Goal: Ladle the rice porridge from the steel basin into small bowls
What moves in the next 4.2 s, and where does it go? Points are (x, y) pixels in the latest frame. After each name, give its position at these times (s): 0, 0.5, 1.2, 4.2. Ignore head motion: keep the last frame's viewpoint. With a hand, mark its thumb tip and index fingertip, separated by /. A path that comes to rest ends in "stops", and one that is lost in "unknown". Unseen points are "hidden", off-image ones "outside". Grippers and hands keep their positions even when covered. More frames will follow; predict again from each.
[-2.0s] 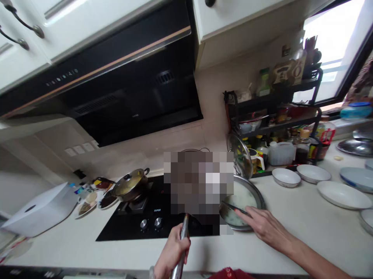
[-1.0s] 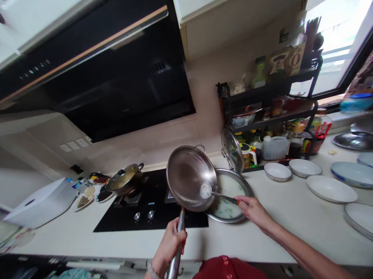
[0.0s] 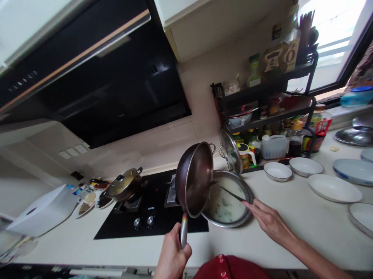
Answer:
steel wok with long handle: (194, 180) (191, 176) (192, 176) (164, 178)
left hand: (186, 247)/(185, 240) (184, 244)/(183, 237) (183, 241)/(182, 235) (156, 211)/(164, 214)
right hand: (254, 209)/(241, 202) (258, 214)/(239, 208) (264, 219)/(243, 212) unknown

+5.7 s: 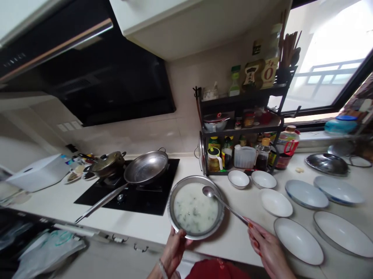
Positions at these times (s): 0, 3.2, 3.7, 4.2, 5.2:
long steel ladle: (228, 208) (245, 215) hidden hidden hidden
steel basin of porridge: (196, 208) (217, 204) (217, 204) hidden hidden

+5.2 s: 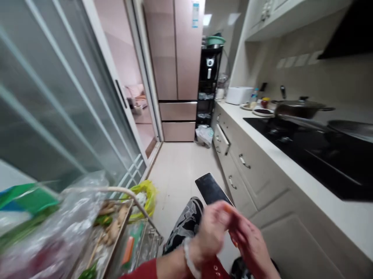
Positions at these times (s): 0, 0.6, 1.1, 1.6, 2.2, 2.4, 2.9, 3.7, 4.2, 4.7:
smartphone: (214, 195) (211, 205) (212, 205) (214, 208) (217, 211) (217, 215) (218, 216) (213, 206) (212, 203) (212, 203)
left hand: (226, 210)/(239, 221) (195, 188)/(222, 200) (197, 186)/(222, 200) (202, 186)/(230, 207) (207, 188)/(231, 206) (208, 190)/(233, 205) (208, 190)/(232, 205) (202, 183)/(229, 198) (198, 183)/(225, 197) (197, 183)/(223, 196)
right hand: (236, 217)/(233, 225) (224, 227)/(218, 231) (226, 232)/(219, 234) (230, 255)/(224, 229) (226, 263)/(218, 235) (235, 235)/(227, 213) (265, 231)/(257, 211) (257, 244)/(249, 227) (233, 237)/(223, 227) (226, 236)/(217, 223)

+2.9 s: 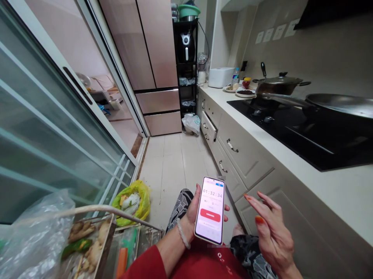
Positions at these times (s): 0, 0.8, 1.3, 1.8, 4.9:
smartphone: (210, 210) (205, 201) (203, 198) (203, 198) hidden
left hand: (198, 185)/(223, 197) (191, 179)/(220, 189) (187, 179)/(216, 189) (186, 180)/(214, 189) unknown
right hand: (257, 219)/(248, 201) (250, 231)/(241, 216) (227, 230)/(217, 219) (220, 230)/(210, 216) unknown

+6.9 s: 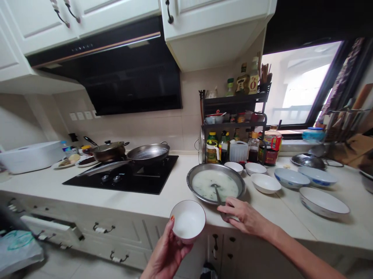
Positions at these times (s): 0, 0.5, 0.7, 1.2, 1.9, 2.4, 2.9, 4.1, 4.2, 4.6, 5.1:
long steel ladle: (220, 201) (235, 185) (235, 186) (236, 180) (237, 172) (222, 194) (232, 184) (233, 177) (232, 178) (226, 183) (222, 202)
small white bowl: (188, 220) (186, 213) (187, 210) (189, 205) (191, 202) (189, 204) stops
left hand: (177, 217)/(182, 214) (176, 210)/(181, 208) (178, 208)/(182, 207) (180, 202)/(184, 203) (181, 199)/(187, 203) (180, 202)/(185, 206) (180, 202)/(185, 204) (181, 203)/(186, 206) stops
right hand: (228, 215)/(219, 215) (247, 187)/(241, 182) (251, 184)/(245, 182) unknown

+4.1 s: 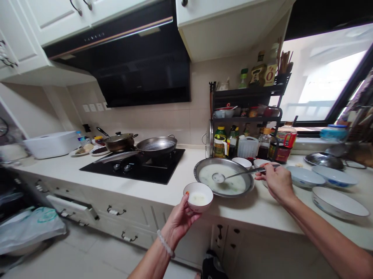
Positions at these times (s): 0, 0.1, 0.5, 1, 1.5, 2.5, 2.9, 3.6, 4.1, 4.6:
long steel ladle: (242, 172) (241, 173) (236, 177) (232, 194) (237, 180) (240, 169) (231, 181) (236, 176) (236, 180) (244, 173)

